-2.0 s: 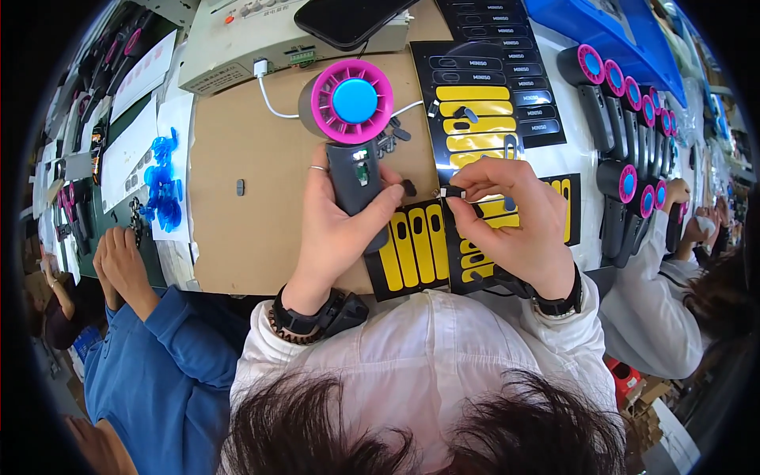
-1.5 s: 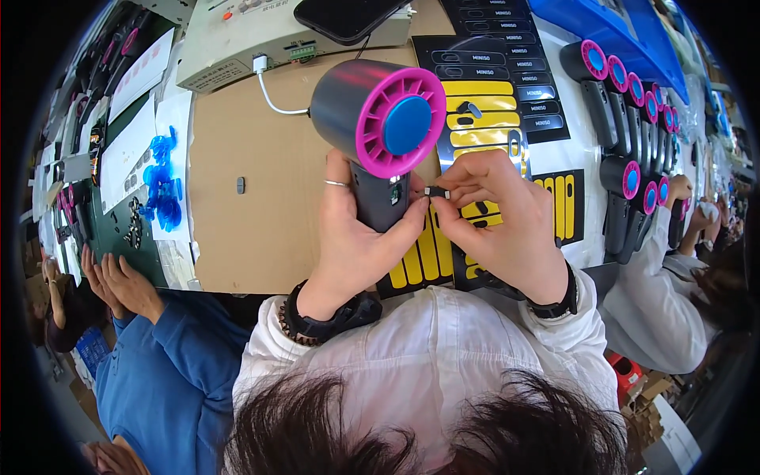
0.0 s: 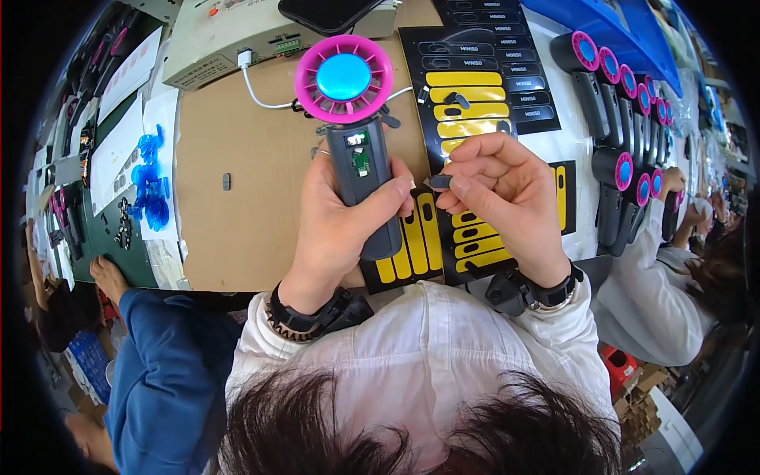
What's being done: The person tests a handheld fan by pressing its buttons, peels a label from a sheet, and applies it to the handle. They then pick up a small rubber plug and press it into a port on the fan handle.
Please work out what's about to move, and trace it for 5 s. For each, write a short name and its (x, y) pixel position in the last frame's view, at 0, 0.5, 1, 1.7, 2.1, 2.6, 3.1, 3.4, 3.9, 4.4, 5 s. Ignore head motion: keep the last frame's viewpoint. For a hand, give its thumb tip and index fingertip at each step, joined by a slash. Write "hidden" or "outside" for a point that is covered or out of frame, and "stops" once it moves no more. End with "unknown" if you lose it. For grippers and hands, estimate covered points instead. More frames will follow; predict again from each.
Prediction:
gray handheld fan with pink and blue head: (355, 140) (383, 164) (389, 165) (382, 165) (387, 149) (391, 144) (392, 137) (392, 139) (392, 143) (394, 143) (400, 149)
small gray oval button plug: (439, 182) (457, 191) (433, 230) (432, 212) (446, 204) (449, 196) (462, 183) (461, 180) (461, 197) (455, 203) (430, 236)
left hand: (406, 182)/(382, 131) (404, 210)/(374, 156) (390, 205)/(366, 155) (396, 212)/(368, 158) (433, 211)/(399, 147) (445, 203)/(406, 135) (457, 187)/(421, 128) unknown
right hand: (458, 181)/(457, 153) (467, 197)/(460, 177) (452, 231)/(444, 221) (450, 220)/(442, 211) (459, 210)/(458, 179) (462, 205)/(461, 172) (471, 201)/(474, 170) (469, 198)/(471, 174) (479, 210)/(472, 193) (477, 209)/(473, 198) (459, 225)/(473, 220)

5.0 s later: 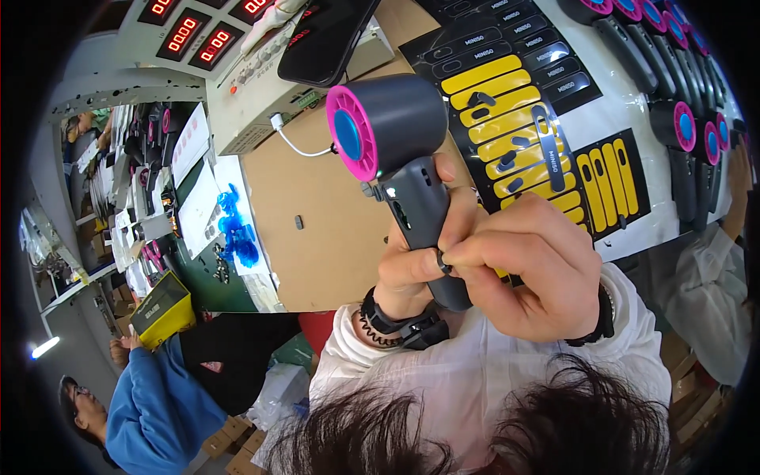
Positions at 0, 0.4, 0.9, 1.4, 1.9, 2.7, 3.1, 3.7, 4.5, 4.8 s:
gray handheld fan with pink and blue head: (406, 180) (426, 178) (428, 178) (431, 175) (430, 172) (394, 178) (348, 155) (374, 152) (415, 159) (421, 157)
small gray oval button plug: (443, 260) (435, 252) (435, 250) (435, 243) (439, 234) (454, 221) (431, 152) (456, 161) (480, 191) (482, 179)
left hand: (465, 259)/(455, 159) (424, 259)/(463, 162) (462, 249)/(477, 167) (466, 237)/(478, 167) (476, 233)/(476, 165) (449, 218)/(419, 144) (422, 170)/(380, 126) (435, 164)/(407, 132) (478, 197)/(454, 146) (481, 189)/(455, 144)
right hand: (472, 244)/(468, 244) (466, 236)/(467, 234) (457, 239)/(461, 235) (451, 241)/(456, 234) (472, 240)/(460, 233) (489, 239)/(470, 212) (470, 162)/(454, 140) (473, 153)/(460, 145) (500, 192)/(484, 167) (508, 197)/(498, 180)

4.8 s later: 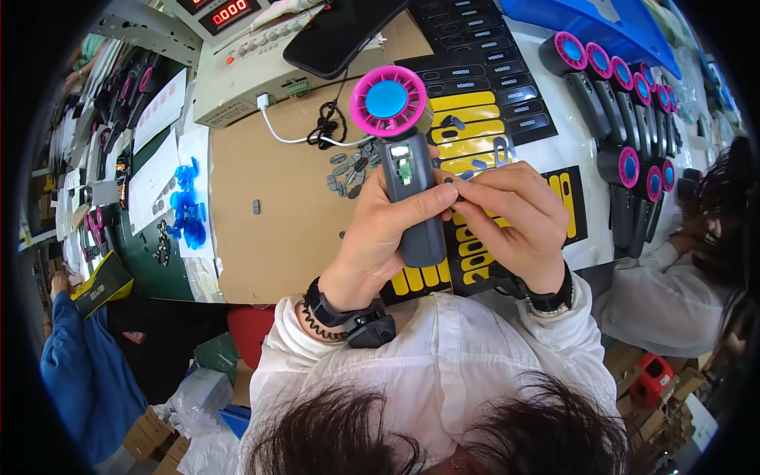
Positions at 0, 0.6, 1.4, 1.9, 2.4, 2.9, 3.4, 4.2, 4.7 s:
gray handheld fan with pink and blue head: (403, 157) (392, 154) (414, 149) (413, 152) (419, 154) (433, 156) (434, 158) (438, 163) (434, 105)
small gray oval button plug: (451, 184) (459, 188) (440, 175) (436, 169) (438, 172) (437, 175) (438, 179) (448, 182) (438, 92)
left hand: (452, 189)/(431, 153) (450, 185)/(426, 148) (389, 158)/(428, 140) (389, 168)/(418, 138) (390, 163)/(427, 141) (395, 151)/(454, 142) (416, 164)/(442, 154) (415, 161)/(453, 164) (374, 91)/(481, 94)
right hand: (470, 204)/(467, 185) (474, 200)/(475, 192) (464, 197)/(466, 184) (454, 191)/(458, 179) (455, 187)/(458, 176) (483, 173)/(491, 103) (453, 178)/(459, 97) (464, 170)/(462, 96) (549, 132)/(505, 81)

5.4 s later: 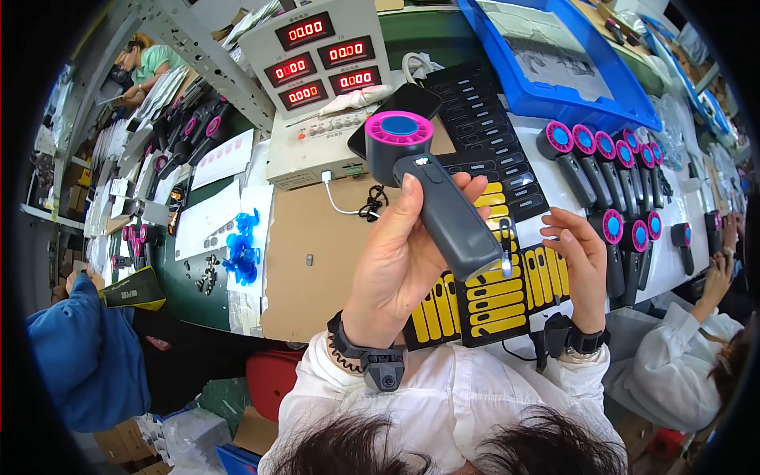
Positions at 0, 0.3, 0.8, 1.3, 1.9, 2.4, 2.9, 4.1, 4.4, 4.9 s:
gray handheld fan with pink and blue head: (425, 184) (460, 201) (479, 221) (486, 229) (396, 209) (442, 223) (444, 226) (436, 220) stops
small gray oval button plug: (432, 173) (467, 203) (478, 228) (486, 236) (396, 216) (447, 229) stops
black MINISO label: (507, 247) (507, 247) (507, 247) (507, 247) (507, 247) (505, 240) (507, 239) (472, 237) (460, 241) (458, 242)
left hand: (400, 176)/(449, 169) (422, 195)/(481, 193) (413, 213)/(487, 223) (426, 219)/(495, 236) (377, 209)/(415, 204) (430, 222)/(454, 221) (435, 225)/(451, 222) (416, 224)/(445, 210) (416, 227)/(444, 206) unknown
right hand: (565, 233)/(553, 211) (551, 233)/(535, 204) (513, 250)/(504, 228) (509, 254)/(506, 239) (531, 244)/(534, 233) (504, 251)/(515, 236) (507, 246)/(517, 233) (485, 262)/(480, 235) (475, 261)/(469, 233) (471, 261)/(465, 238)

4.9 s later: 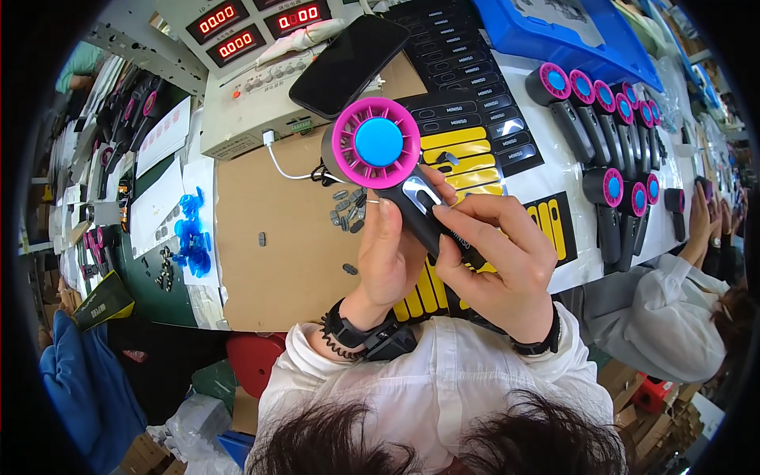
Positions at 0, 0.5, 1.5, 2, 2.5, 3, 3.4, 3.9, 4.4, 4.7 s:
gray handheld fan with pink and blue head: (406, 186) (404, 188) (396, 191) (387, 183) (367, 173) (348, 178) (345, 173) (346, 176) (361, 184) (365, 185)
small gray oval button plug: (424, 203) (420, 203) (413, 205) (401, 198) (381, 188) (357, 199) (360, 188) (373, 181) (383, 203) (387, 204)
black MINISO label: (443, 221) (435, 220) (428, 218) (421, 218) (397, 217) (375, 231) (381, 218) (402, 219) (407, 239) (411, 240)
right hand: (458, 237)/(450, 211) (454, 236)/(447, 214) (444, 239)/(441, 221) (451, 255)/(448, 230) (436, 275)/(434, 254) (412, 302)/(418, 284) (421, 286)/(429, 270) (440, 271)/(436, 222) (442, 295)/(418, 213) (445, 291)/(417, 208)

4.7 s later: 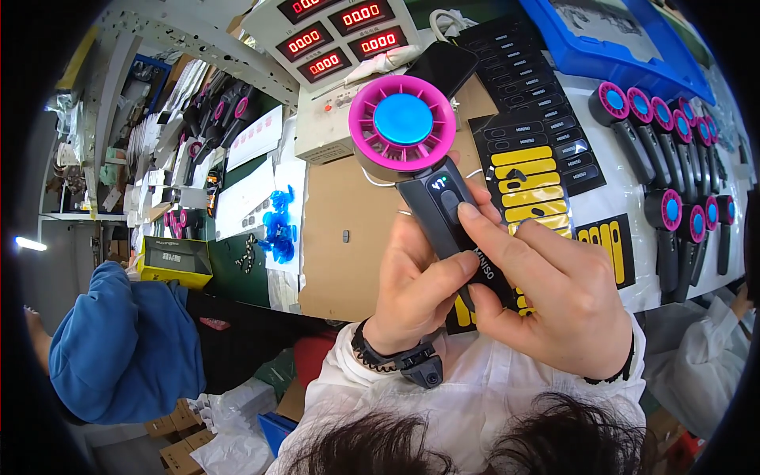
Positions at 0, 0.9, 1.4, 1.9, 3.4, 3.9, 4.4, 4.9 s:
gray handheld fan with pink and blue head: (435, 190) (434, 187) (450, 187) (504, 213) hidden (520, 218) (526, 222) (530, 222)
small gray oval button plug: (451, 207) (448, 198) (455, 199) (495, 220) hidden (517, 226) (524, 231) (530, 233)
black MINISO label: (467, 235) (463, 229) (460, 238) (481, 258) hidden (506, 264) (512, 268) (522, 270)
left hand: (472, 261)/(448, 159) (456, 266)/(455, 162) (445, 268)/(477, 177) (430, 274)/(524, 236) unknown
right hand: (495, 286)/(471, 208) (494, 280)/(483, 181) (522, 268)/(496, 204) (546, 226)/(525, 219) (541, 237)/(532, 227) (539, 239)/(533, 229) (538, 245)/(539, 235) (535, 253)/(542, 238)

